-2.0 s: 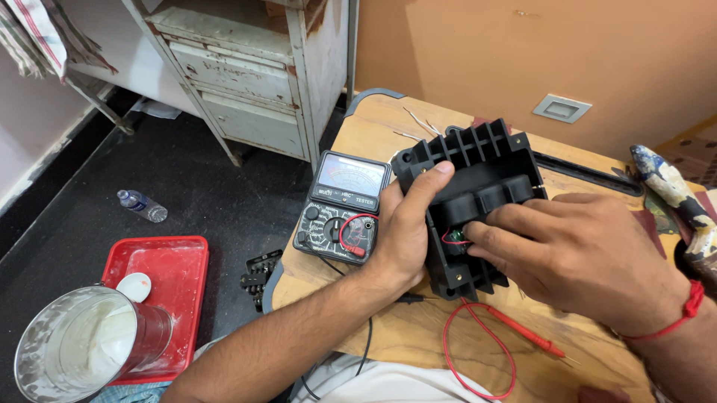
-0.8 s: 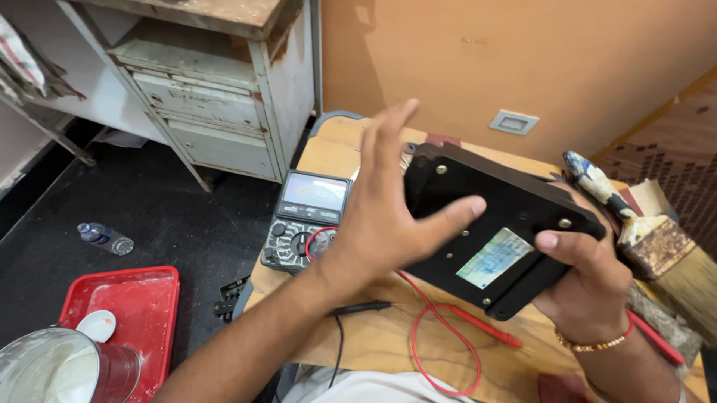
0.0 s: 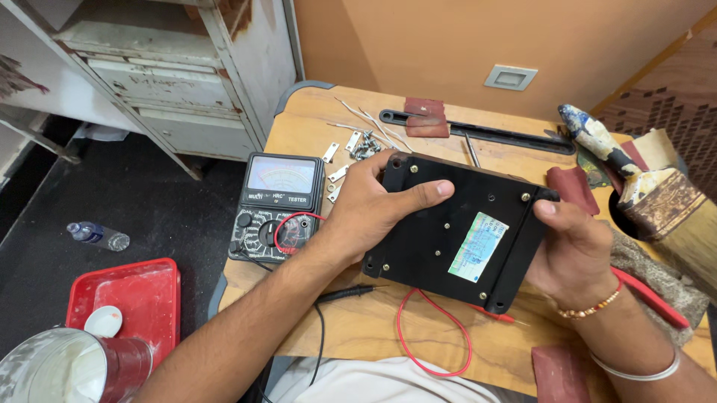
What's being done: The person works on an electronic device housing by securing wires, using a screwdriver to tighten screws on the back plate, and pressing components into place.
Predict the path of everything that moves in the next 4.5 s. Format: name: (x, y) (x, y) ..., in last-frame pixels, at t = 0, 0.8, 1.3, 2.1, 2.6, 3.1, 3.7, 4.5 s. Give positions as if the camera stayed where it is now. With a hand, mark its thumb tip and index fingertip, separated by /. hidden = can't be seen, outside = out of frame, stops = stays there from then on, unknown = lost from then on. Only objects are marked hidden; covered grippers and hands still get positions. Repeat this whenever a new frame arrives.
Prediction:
black plastic device housing: (462, 231) (457, 242) (458, 243) (459, 245) (456, 243) stops
left hand: (443, 190)/(428, 182) (436, 203)/(424, 192) (437, 205)/(426, 196) (442, 210)/(429, 198) (440, 210)/(423, 200) stops
right hand: (543, 206)/(489, 181) (555, 197)/(507, 192) (551, 190)/(495, 180) (534, 189)/(503, 208) (534, 186)/(495, 198) (528, 190)/(494, 199) (527, 188)/(493, 201) (506, 209)/(488, 204)

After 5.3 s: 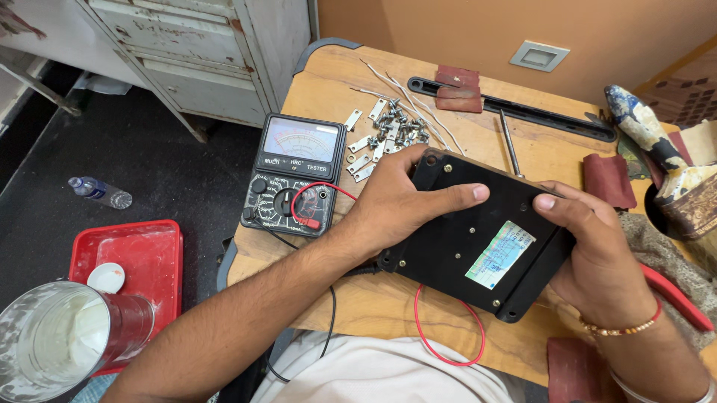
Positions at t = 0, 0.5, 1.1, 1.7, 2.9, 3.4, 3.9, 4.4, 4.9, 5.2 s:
black plastic device housing: (484, 233) (483, 234) (487, 232) (484, 234) (485, 238) (481, 240) (479, 242) stops
left hand: (480, 195)/(456, 182) (480, 196)/(454, 184) (480, 196)/(456, 126) (505, 213)/(516, 204) (508, 215)/(511, 195) (508, 217)/(523, 192) (519, 220)/(512, 168) (504, 217)/(495, 179) (506, 211)/(498, 185) (505, 212)/(498, 187)
right hand: (545, 201)/(518, 193) (549, 200)/(520, 192) (551, 199)/(517, 189) (551, 197)/(520, 186) (545, 196)/(516, 187) (544, 197)/(518, 190) (543, 198)/(516, 194) (539, 200)/(512, 195) (539, 200)/(512, 195) (542, 205)/(503, 195)

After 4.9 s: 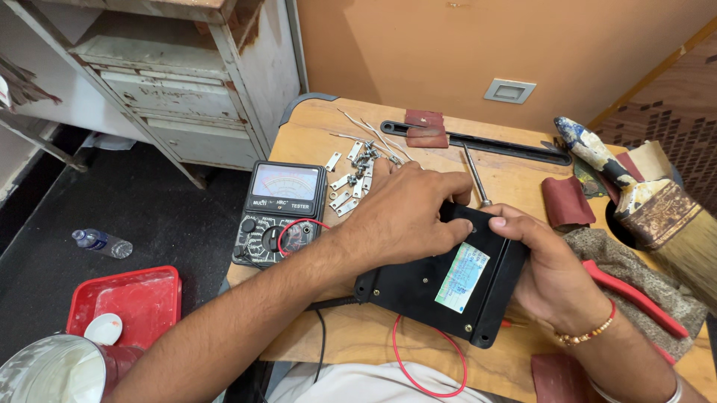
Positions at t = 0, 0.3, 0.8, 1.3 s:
left hand: (465, 231)/(458, 209) (465, 232)/(458, 211) (463, 234)/(459, 208) (465, 222)/(469, 194)

